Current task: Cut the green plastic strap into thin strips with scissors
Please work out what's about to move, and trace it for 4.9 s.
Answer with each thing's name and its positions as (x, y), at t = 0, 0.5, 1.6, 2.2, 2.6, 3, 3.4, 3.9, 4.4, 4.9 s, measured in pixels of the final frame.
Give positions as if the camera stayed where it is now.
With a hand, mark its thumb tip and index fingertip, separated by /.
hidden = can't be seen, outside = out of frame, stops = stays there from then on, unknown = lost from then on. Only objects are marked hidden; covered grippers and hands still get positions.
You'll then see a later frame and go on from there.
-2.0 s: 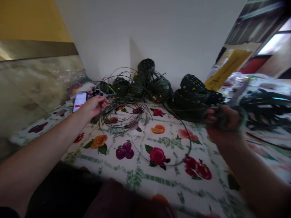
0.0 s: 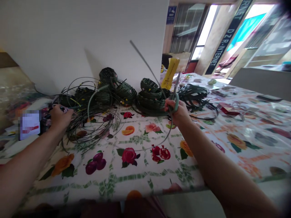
green-handled scissors: (175, 97) (152, 112) (158, 106) (166, 101) (166, 100) (153, 109) (137, 125) (136, 128) (137, 126) (135, 128)
narrow green plastic strap: (167, 134) (173, 146) (179, 162) (178, 135) (195, 127) (151, 70) (143, 80) (125, 93) (117, 140) (133, 169)
left hand: (78, 111)/(71, 107) (122, 108)/(126, 105) (110, 123)/(107, 127) (111, 131)/(107, 135) (115, 134)/(112, 138) (114, 118)/(112, 122) (112, 113)/(111, 117) (110, 113)/(109, 118) (114, 116)/(114, 119) (128, 127)/(128, 129)
right hand: (166, 100)/(167, 102) (149, 119)/(149, 120) (154, 111)/(153, 111) (161, 105)/(162, 102) (159, 103)/(161, 103) (148, 113)/(148, 115) (136, 132)/(139, 137) (133, 135)/(138, 139) (133, 132)/(139, 138) (133, 136)/(135, 138)

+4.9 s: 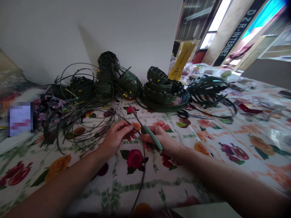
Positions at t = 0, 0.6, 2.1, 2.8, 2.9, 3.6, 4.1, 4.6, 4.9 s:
green-handled scissors: (143, 128) (141, 130) (141, 135) (139, 137) stops
narrow green plastic strap: (142, 182) (143, 177) outside (11, 79) (13, 78) (11, 64) (10, 67) (7, 66) (7, 69)
left hand: (134, 126)/(134, 129) (119, 118)/(117, 122) (112, 115)/(108, 120) (106, 111)/(103, 115) stops
right hand: (141, 138)/(144, 140) (137, 135)/(145, 141) (136, 142)/(145, 144) (137, 146)/(145, 147) stops

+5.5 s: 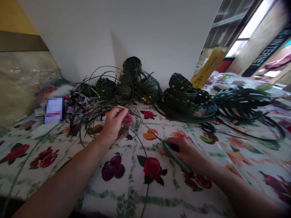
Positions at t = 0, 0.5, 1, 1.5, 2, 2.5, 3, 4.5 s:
green-handled scissors: (163, 142) (172, 129) (172, 129) (204, 112) (213, 110) (202, 113) (196, 116) (198, 120)
narrow green plastic strap: (148, 176) (166, 177) (188, 180) (182, 181) (169, 211) (168, 176) (168, 172) (172, 151)
left hand: (129, 109)/(128, 112) (149, 129)/(148, 135) (153, 132)/(157, 137) (131, 114)/(136, 118) (133, 117)/(132, 121) (133, 122)/(136, 122) (126, 113)/(130, 111) (162, 156)/(165, 154)
right hand: (161, 151)/(172, 154) (166, 135)/(167, 144) (169, 139)/(173, 141) (196, 116)/(197, 119) (204, 113)/(206, 117) (192, 118)/(197, 122) (186, 120)/(190, 126) (184, 131)/(182, 128)

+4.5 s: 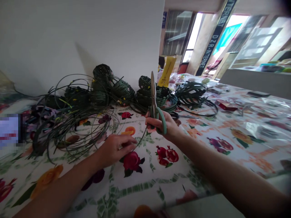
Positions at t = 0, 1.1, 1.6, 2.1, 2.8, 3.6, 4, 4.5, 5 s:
green-handled scissors: (155, 108) (164, 99) (190, 105) (188, 108) (187, 100) (187, 98) (185, 90) (166, 101) (128, 139)
narrow green plastic strap: (142, 138) (95, 131) hidden hidden hidden hidden hidden hidden hidden
wide green plastic strap: (214, 114) (214, 114) (214, 114) (214, 114) (214, 114) (220, 112) (213, 92) (153, 74) (127, 129)
left hand: (135, 146)/(138, 143) (91, 131)/(87, 133) (79, 132)/(81, 132) (118, 138)/(119, 139) (128, 139)/(128, 139) (128, 139)/(129, 139) (128, 139)/(130, 139) (129, 139)/(131, 139) (128, 127)/(127, 133)
right hand: (146, 119)/(146, 118) (157, 107)/(162, 108) (186, 108)/(190, 107) (189, 109)/(190, 109) (184, 106)/(186, 103) (185, 103)/(187, 100) (183, 96)/(185, 94) (166, 109)/(167, 104) (138, 141)/(137, 138)

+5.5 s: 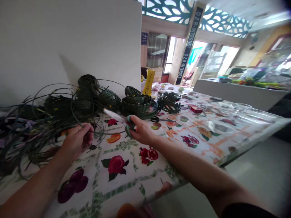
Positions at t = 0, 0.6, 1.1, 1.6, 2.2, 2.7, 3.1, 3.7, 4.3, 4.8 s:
green-handled scissors: (126, 121) (140, 111) (137, 111) (143, 107) (141, 108) (139, 110) (128, 121) (127, 125) (129, 119) (127, 123)
wide green plastic strap: (111, 82) (95, 76) (102, 84) (103, 86) (103, 85) (92, 73) (89, 100) (100, 72) (108, 73) (101, 79)
left hand: (94, 125)/(93, 130) (87, 124)/(87, 128) (91, 125)/(91, 131) (87, 125)/(86, 130) (86, 124)/(85, 123) (110, 131)/(113, 140) (113, 134)/(114, 150) (109, 133)/(110, 144) (105, 134)/(102, 135) (97, 129)/(94, 129)
right hand: (129, 129)/(130, 127) (133, 115)/(137, 116) (136, 110)/(134, 119) (140, 106)/(139, 113) (134, 113)/(136, 116) (128, 121)/(131, 120) (118, 134)/(120, 131) (119, 135)/(119, 132) (123, 126)/(125, 126) (123, 128)/(126, 132)

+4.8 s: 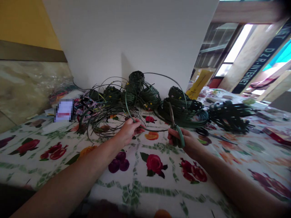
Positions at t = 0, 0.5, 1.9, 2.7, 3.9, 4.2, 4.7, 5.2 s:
green-handled scissors: (175, 126) (187, 118) (168, 129) (165, 134) (165, 138) (165, 137) (162, 142) (160, 142)
wide green plastic strap: (161, 74) (162, 81) (168, 81) (170, 96) (177, 116) (163, 138) (167, 111) (173, 87)
left hand: (141, 122)/(139, 122) (143, 125)/(142, 125) (153, 129)/(150, 134) (144, 121)/(141, 125) (160, 135)/(157, 139) (150, 125)/(147, 127) (141, 115)/(137, 120) (139, 115)/(137, 119)
right hand: (169, 130)/(170, 135) (180, 120)/(178, 126) (163, 138)/(165, 139) (162, 137)/(167, 148) (161, 146)/(163, 150) (161, 142)/(164, 149) (160, 149)/(167, 154) (159, 151)/(168, 157)

